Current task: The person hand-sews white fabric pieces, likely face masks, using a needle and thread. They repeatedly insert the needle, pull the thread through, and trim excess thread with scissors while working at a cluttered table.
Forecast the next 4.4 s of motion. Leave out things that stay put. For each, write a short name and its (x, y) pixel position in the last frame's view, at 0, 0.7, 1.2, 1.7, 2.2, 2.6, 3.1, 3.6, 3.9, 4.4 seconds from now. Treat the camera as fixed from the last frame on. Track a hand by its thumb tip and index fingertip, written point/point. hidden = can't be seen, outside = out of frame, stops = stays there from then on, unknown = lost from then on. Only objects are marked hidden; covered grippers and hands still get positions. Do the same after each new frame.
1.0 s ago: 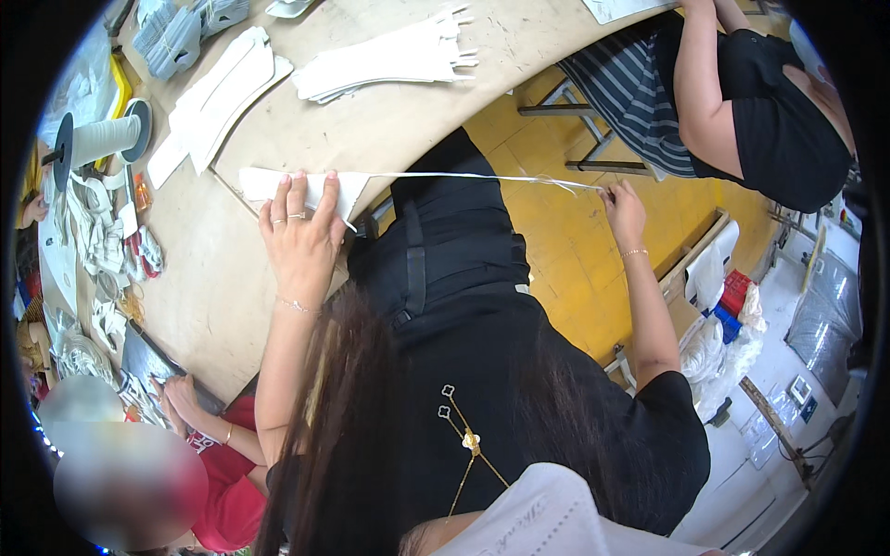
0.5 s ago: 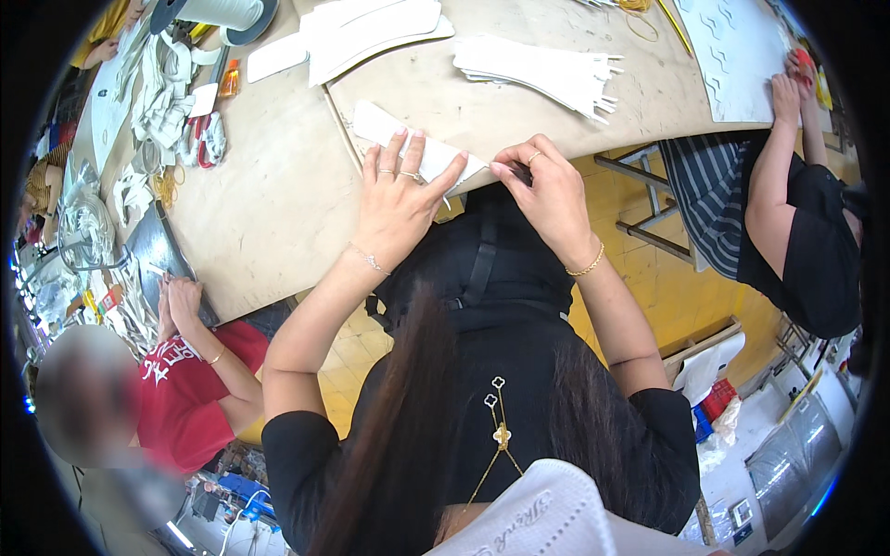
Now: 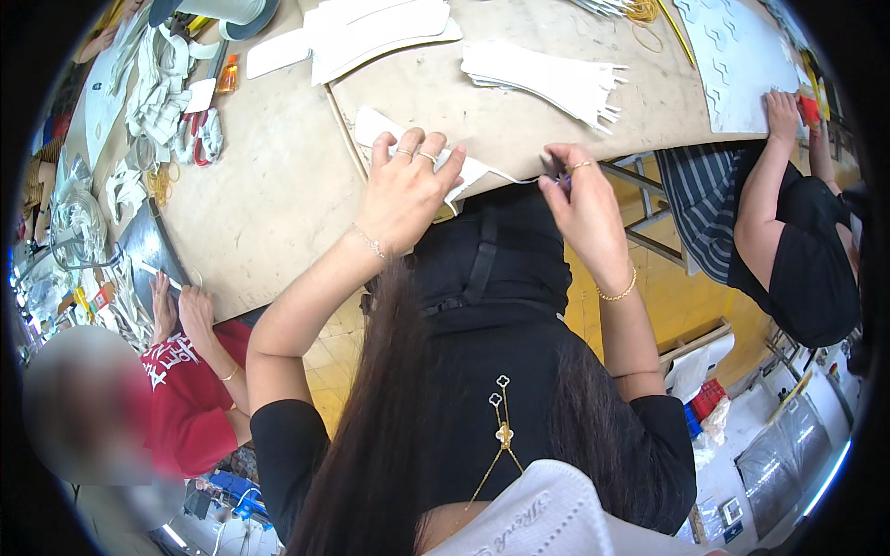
white curved fabric piece: (421, 153) (426, 226) (501, 136) (548, 75) stops
white curved fabric piece: (381, 38) (381, 38) (381, 38) (383, 28) (448, 144) (436, 142) (449, 141) (433, 165) (434, 162) (432, 156)
small dark thread snips: (558, 175) (506, 208) (622, 194) (568, 181) (619, 189) (545, 93) (544, 121) (420, 117) (423, 115) (495, 139)
thin white tape strip: (520, 179) (550, 183) hidden hidden hidden (464, 143) (493, 119) (397, 132) (400, 132) (435, 140)
left hand: (448, 178)/(461, 150) (462, 211)/(446, 208) (552, 128)/(533, 117) (359, 41)/(354, 24) (432, 150)/(419, 114) (474, 149)/(478, 155) (447, 190)/(429, 158) (412, 174)/(406, 148) (416, 177)/(409, 152) (414, 174)/(406, 143)
right hand: (542, 178)/(550, 150) (499, 209)/(507, 181) (602, 183)/(607, 161) (551, 190)/(539, 144) (590, 132)/(562, 82) (483, 90)/(475, 80) (489, 142)/(478, 133) (400, 131)/(416, 132) (405, 126)/(427, 132) (461, 147)/(479, 155)

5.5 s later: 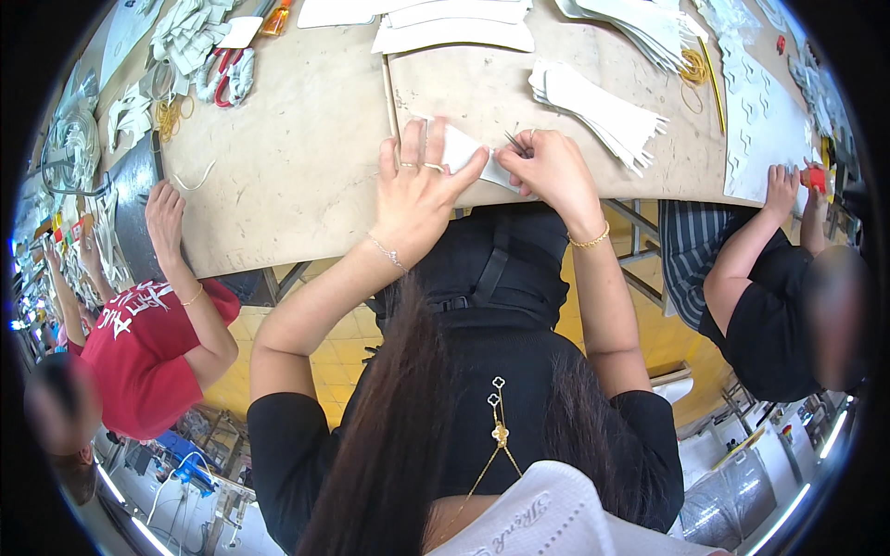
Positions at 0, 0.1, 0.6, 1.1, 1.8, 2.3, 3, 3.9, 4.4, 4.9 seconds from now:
white curved fabric piece: (473, 157) (476, 156) (485, 162) (483, 164) (512, 185) (511, 186) (508, 189) (509, 180) stops
small dark thread snips: (519, 146) (516, 146) (579, 174) (571, 174) (570, 156) (584, 195) (554, 208) (540, 139) (530, 175) (518, 185)
thin white tape strip: (484, 147) (484, 145) (509, 159) (511, 161) (554, 151) (567, 168) (556, 171) (518, 126) (506, 136) hidden
left hand: (445, 170)/(487, 147) (457, 177)/(493, 150) (461, 186)/(499, 158) (472, 188)/(523, 170) (522, 184)/(543, 169) (525, 192)/(547, 174) (526, 186)/(551, 171) (471, 158)/(494, 130) (473, 155)/(494, 124) (492, 140)/(489, 119)
right hand: (498, 153)/(514, 169) (499, 155)/(519, 169) (552, 175)/(572, 184) (551, 177)/(565, 182) (561, 155)/(573, 150) (578, 193)/(580, 174) (556, 211)/(560, 175) (542, 148)/(547, 126) (526, 169)/(522, 150) (530, 181)/(515, 152)

